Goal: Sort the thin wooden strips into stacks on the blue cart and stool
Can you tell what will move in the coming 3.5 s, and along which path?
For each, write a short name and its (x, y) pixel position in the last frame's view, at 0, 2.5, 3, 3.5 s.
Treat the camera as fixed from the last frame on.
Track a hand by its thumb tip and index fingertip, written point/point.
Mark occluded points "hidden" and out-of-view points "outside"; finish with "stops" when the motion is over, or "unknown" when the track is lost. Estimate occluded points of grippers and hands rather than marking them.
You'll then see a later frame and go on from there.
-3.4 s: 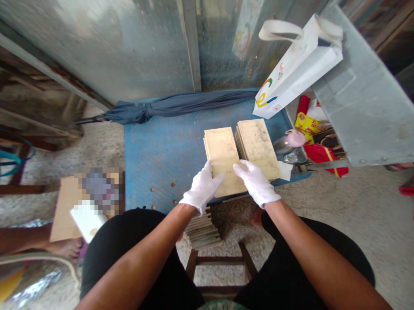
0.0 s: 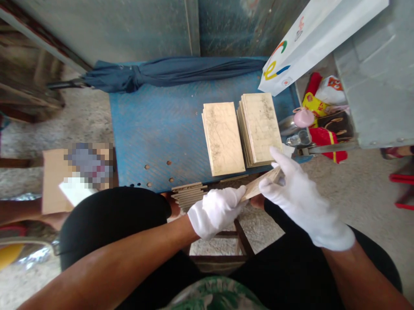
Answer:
right hand: (259, 181)/(272, 151) (257, 165)/(259, 163) (240, 163)/(242, 159) (237, 164)/(239, 165)

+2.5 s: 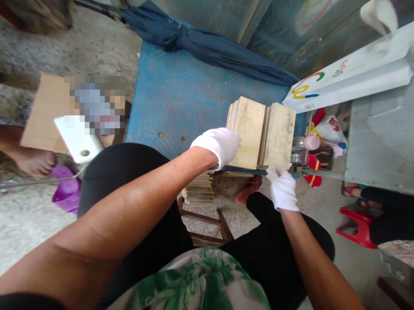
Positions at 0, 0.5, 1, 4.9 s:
thin wooden board: (248, 133) (248, 133) (248, 133) (240, 176)
left hand: (235, 151)/(229, 149) (230, 164)/(225, 164) (237, 170)/(229, 166) (239, 157)/(234, 150)
right hand: (268, 167)/(267, 167) (254, 161)/(253, 159) (251, 160)/(250, 162) (233, 176)/(256, 171)

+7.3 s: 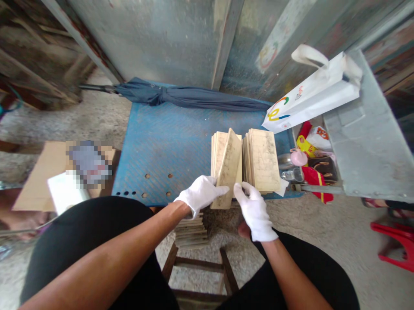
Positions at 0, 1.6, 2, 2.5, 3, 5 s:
thin wooden board: (227, 169) hidden (238, 209) hidden hidden hidden
left hand: (229, 190)/(225, 194) (217, 216)/(214, 208) (212, 209)/(211, 201) (210, 208)/(209, 203) (208, 204)/(209, 197) (219, 185)/(216, 180)

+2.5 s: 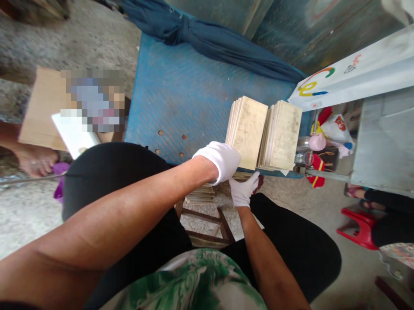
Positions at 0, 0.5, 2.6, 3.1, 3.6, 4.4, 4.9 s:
thin wooden board: (250, 133) (250, 133) (250, 134) (249, 132) (281, 158) (282, 207) (251, 187)
left hand: (229, 172)/(226, 167) (228, 168)/(226, 162) (237, 153)/(232, 148) (242, 152)/(237, 153) (246, 168)/(233, 165) (243, 200)/(241, 183) (234, 176)/(231, 169)
right hand: (230, 176)/(259, 173) (239, 175)/(257, 170) (236, 168)/(244, 169) (244, 160)/(245, 158) (330, 151)/(297, 146) (318, 206)/(332, 198) (245, 180)/(268, 180)

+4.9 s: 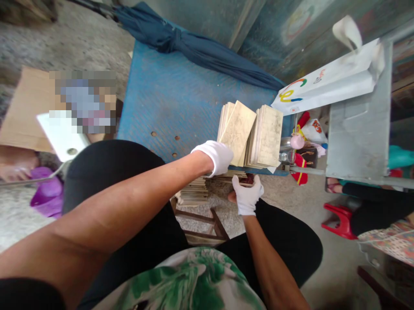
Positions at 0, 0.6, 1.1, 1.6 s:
left hand: (225, 171)/(222, 165) (219, 167)/(216, 164) (217, 157)/(216, 155) (221, 152)/(218, 151)
right hand: (236, 177)/(257, 177) (220, 175)/(248, 171) (246, 167)/(249, 167) (241, 161)/(237, 162)

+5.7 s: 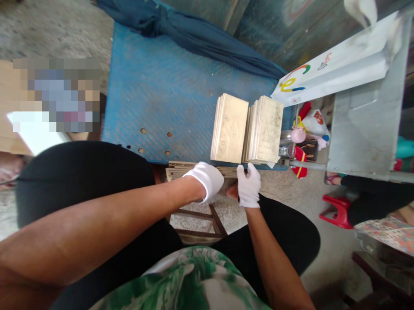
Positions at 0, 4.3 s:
thin wooden board: (232, 129) (235, 189)
left hand: (211, 188)/(212, 187) (221, 177)/(216, 172)
right hand: (239, 167)/(248, 164) (245, 182)/(269, 180)

